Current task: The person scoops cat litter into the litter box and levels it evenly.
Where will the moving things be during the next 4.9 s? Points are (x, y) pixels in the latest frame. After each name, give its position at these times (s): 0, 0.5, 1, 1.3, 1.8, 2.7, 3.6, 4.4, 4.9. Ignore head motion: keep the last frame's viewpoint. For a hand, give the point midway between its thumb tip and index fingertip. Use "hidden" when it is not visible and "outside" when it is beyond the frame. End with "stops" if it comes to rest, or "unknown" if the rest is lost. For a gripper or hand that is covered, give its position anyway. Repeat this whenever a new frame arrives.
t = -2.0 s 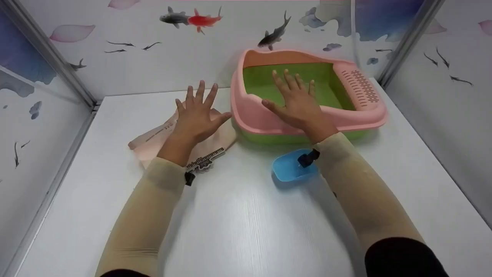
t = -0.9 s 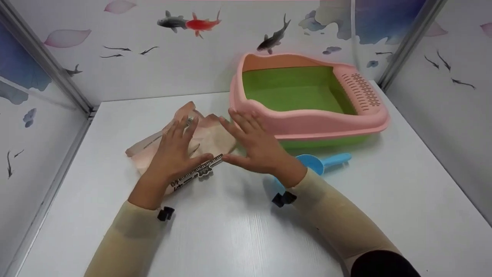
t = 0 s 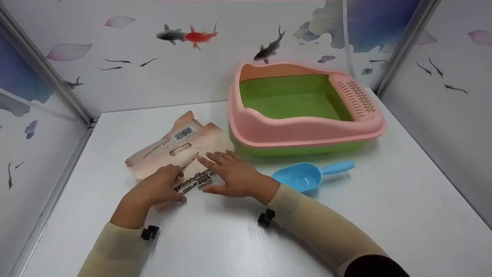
black and white metal bag clip: (198, 180) (198, 180) (196, 179) (196, 178) (197, 175) (197, 169) (195, 168) (198, 167) (212, 165)
left hand: (191, 189) (188, 192) (186, 191) (185, 190) (187, 187) (184, 171) stops
right hand: (205, 174) (205, 180) (206, 182) (206, 181) (207, 177) (206, 166) (203, 167) (205, 167) (214, 170)

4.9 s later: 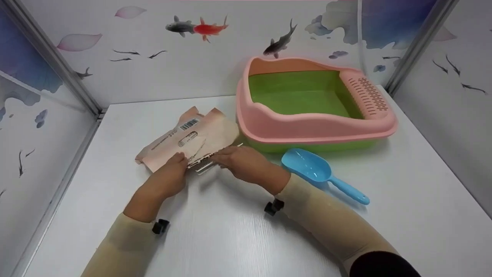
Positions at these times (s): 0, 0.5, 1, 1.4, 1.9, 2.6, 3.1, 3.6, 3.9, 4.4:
black and white metal bag clip: (219, 159) (245, 173) (257, 182) (259, 188) stops
right hand: (220, 164) (246, 180) (258, 188) (262, 195) (263, 198) (262, 200) (250, 185) (236, 159) (230, 146) (227, 134)

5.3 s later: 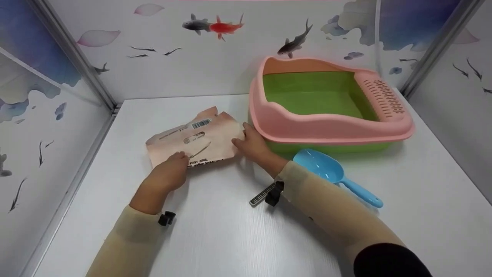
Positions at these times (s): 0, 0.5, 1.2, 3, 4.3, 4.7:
pale pink cat litter bag: (195, 142) (194, 143) (197, 144) (206, 152) (212, 166) (212, 165)
left hand: (190, 163) (189, 162) (181, 170) (189, 177) (195, 197) (202, 196)
right hand: (241, 132) (241, 144) (246, 146) (268, 163) (268, 191) (271, 192)

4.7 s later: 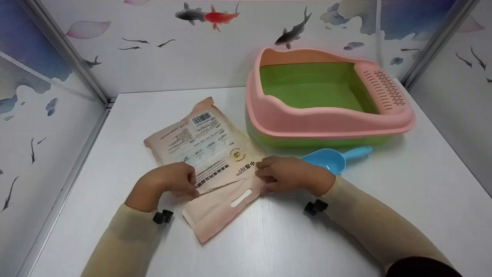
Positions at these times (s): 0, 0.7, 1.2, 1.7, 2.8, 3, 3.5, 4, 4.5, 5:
left hand: (199, 192) (204, 188) (200, 183) (201, 183) (212, 178) (208, 179) (206, 178) (205, 176) stops
right hand: (269, 187) (255, 176) (248, 171) (245, 170) (248, 159) (248, 159) (244, 168) (227, 174) (216, 178) (227, 172)

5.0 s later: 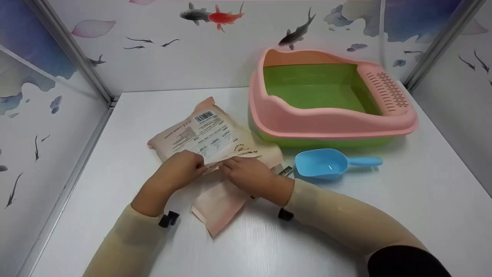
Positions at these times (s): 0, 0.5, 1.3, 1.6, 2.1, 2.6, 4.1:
pale pink cat litter bag: (211, 155) (211, 154) (211, 151) (211, 149) (210, 144) stops
left hand: (209, 172) (210, 170) (204, 153) (202, 147) (197, 140) (198, 140) (229, 128)
right hand: (230, 172) (236, 179) (238, 184) (235, 183) (231, 166) (227, 162) (244, 170)

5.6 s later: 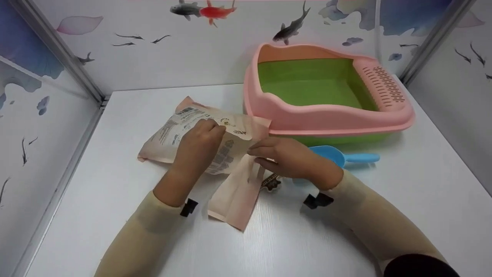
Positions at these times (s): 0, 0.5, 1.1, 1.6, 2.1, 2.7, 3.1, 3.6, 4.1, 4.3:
blue plastic scoop: (331, 158) (331, 158) (331, 158) (330, 160) (331, 159) (327, 157) (320, 156) (309, 153) (288, 154) (279, 155)
right hand: (256, 159) (303, 151) (339, 152) (347, 159) (350, 162) (346, 162) (338, 164) (321, 160) (306, 164) (298, 165)

